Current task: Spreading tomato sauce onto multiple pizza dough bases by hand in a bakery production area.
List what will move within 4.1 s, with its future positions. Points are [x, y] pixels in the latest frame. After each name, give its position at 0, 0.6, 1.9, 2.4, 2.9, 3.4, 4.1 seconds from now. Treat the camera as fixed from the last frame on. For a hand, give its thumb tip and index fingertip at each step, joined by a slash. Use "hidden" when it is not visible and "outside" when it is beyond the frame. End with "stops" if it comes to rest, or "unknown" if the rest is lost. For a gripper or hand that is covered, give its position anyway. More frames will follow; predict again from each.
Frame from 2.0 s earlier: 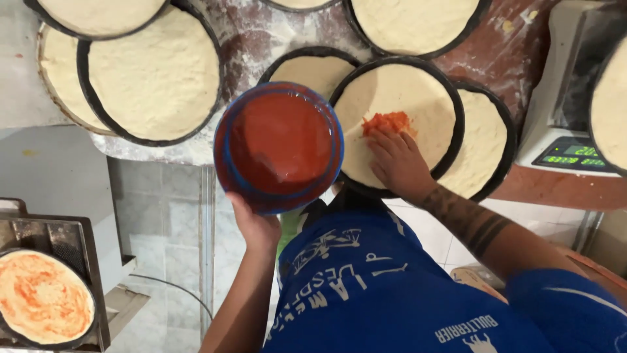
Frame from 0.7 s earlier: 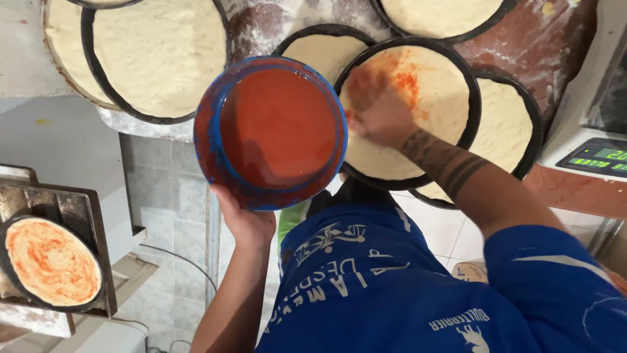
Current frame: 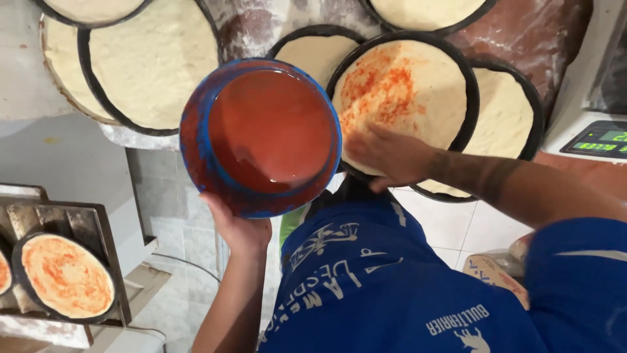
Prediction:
blue bowl of tomato sauce: [261, 137] [265, 124] [237, 115] [274, 132] [343, 158] [340, 162] [282, 227]
left hand: [196, 189]/[214, 152] [200, 176]/[212, 134] [147, 130]/[185, 100] [195, 145]/[223, 122] [275, 176]/[278, 132] [287, 212]/[297, 182] [256, 293]/[257, 258]
right hand: [365, 185]/[344, 146] [370, 97]/[398, 58] [345, 104]/[387, 82] [374, 158]/[399, 145] [352, 164]/[359, 158] [429, 145]/[426, 155] [409, 176]/[384, 140]

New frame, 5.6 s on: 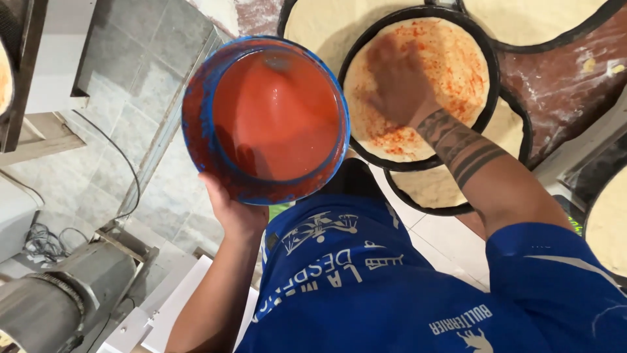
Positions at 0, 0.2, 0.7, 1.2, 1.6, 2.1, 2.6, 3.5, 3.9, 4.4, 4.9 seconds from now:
blue bowl of tomato sauce: [265, 121] [265, 119] [265, 110] [285, 101] [307, 107] [369, 121] [463, 164] [586, 217] [577, 205] [553, 186] [551, 195]
left hand: [204, 176]/[219, 135] [201, 173]/[218, 135] [197, 158]/[217, 125] [211, 145]/[233, 113] [234, 143]/[256, 118] [304, 112]/[315, 98] [398, 142]/[408, 106] [532, 223]/[519, 180] [517, 223]/[513, 183] [487, 215]/[501, 176] [485, 222]/[502, 187]
right hand: [357, 101]/[368, 55] [355, 129]/[354, 84] [436, 152]/[460, 114] [433, 123]/[467, 88] [413, 146]/[424, 127] [371, 112]/[383, 103] [457, 141]/[471, 135] [546, 206]/[532, 195] outside [625, 224]/outside [615, 198]/outside

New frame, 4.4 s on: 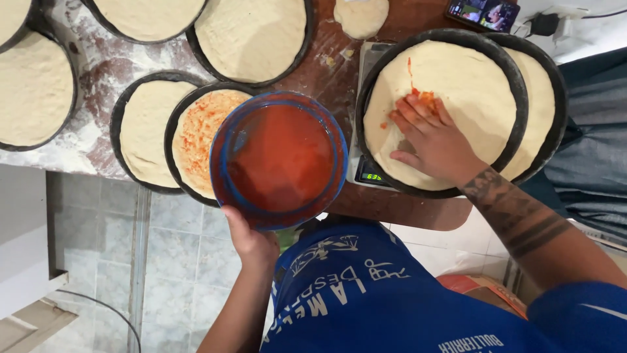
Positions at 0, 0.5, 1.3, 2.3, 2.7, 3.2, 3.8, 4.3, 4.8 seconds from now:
blue bowl of tomato sauce: [278, 161] [278, 168] [285, 167] [287, 164] [292, 159] [300, 157] [326, 155] [347, 150] [322, 146]
left hand: [222, 208]/[235, 174] [221, 214]/[236, 182] [232, 217]/[238, 180] [226, 209]/[242, 178] [228, 206]/[244, 175] [235, 200]/[252, 169] [265, 189]/[271, 157] [284, 180]/[282, 147] [263, 180]/[270, 150]
right hand: [389, 153]/[393, 114] [372, 139]/[377, 102] [377, 100]/[407, 63] [380, 169]/[378, 123] [395, 147]/[401, 99] [396, 156]/[392, 106] [365, 172]/[367, 164] [367, 170]/[380, 168] [400, 160]/[414, 130]

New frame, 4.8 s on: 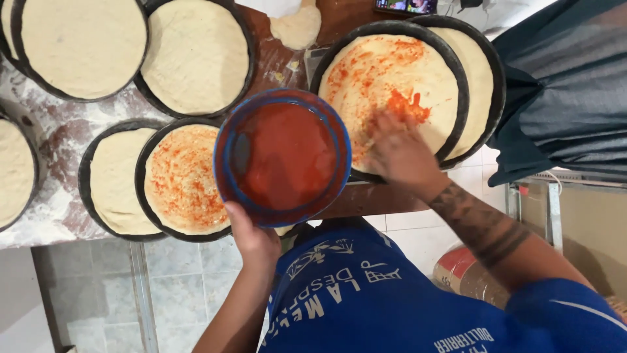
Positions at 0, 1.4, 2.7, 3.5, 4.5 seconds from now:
blue bowl of tomato sauce: [282, 157] [216, 179] [257, 221] [312, 254] [311, 250]
left hand: [231, 204]/[234, 173] [150, 224]/[170, 185] [222, 286]/[218, 243] [303, 333]/[281, 287] [302, 331]/[281, 288]
right hand: [363, 152]/[368, 121] [377, 91]/[426, 80] [404, 110]/[397, 63] [443, 185]/[398, 169] [449, 191]/[393, 171]

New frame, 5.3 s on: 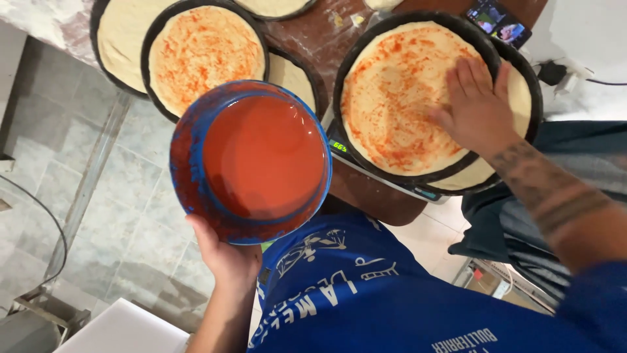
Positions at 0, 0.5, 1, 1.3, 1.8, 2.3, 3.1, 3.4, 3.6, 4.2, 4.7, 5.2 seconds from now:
blue bowl of tomato sauce: [251, 162] [199, 164] [158, 158] [150, 136] [83, 78] outside outside outside outside outside outside outside
left hand: [190, 219]/[205, 176] [131, 214]/[160, 177] [89, 196]/[117, 171] [77, 167]/[105, 149] [20, 107]/[41, 93] outside outside outside outside outside outside outside
right hand: [429, 108]/[450, 69] [356, 150]/[356, 110] [307, 114]/[302, 114] [84, 150]/[87, 136] [101, 85]/[119, 79] outside/[1, 25] [103, 3]/[135, 10] outside outside outside outside outside

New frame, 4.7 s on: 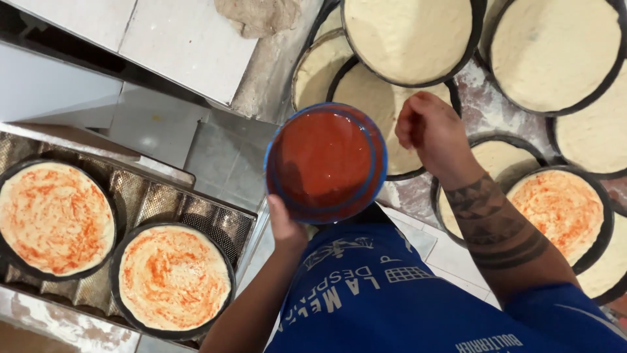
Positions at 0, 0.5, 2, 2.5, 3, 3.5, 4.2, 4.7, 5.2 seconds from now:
blue bowl of tomato sauce: [326, 163] [311, 149] [291, 164] [289, 170] [285, 175] [285, 179] [292, 184] [292, 187] [287, 185]
left hand: [274, 195]/[277, 173] [268, 185]/[257, 163] [247, 209]/[251, 184] [245, 219]/[249, 187] [235, 222]/[241, 194] [233, 227]/[238, 198] [245, 232]/[248, 194] [239, 233]/[247, 195] [228, 225]/[238, 196]
right hand: [408, 103]/[402, 116] [358, 134]/[356, 131] [352, 106]/[367, 83] [351, 107]/[356, 74] [372, 133]/[364, 99] [400, 185]/[377, 148] [355, 130]/[388, 102] [391, 138]/[429, 120] [376, 174]/[400, 150]

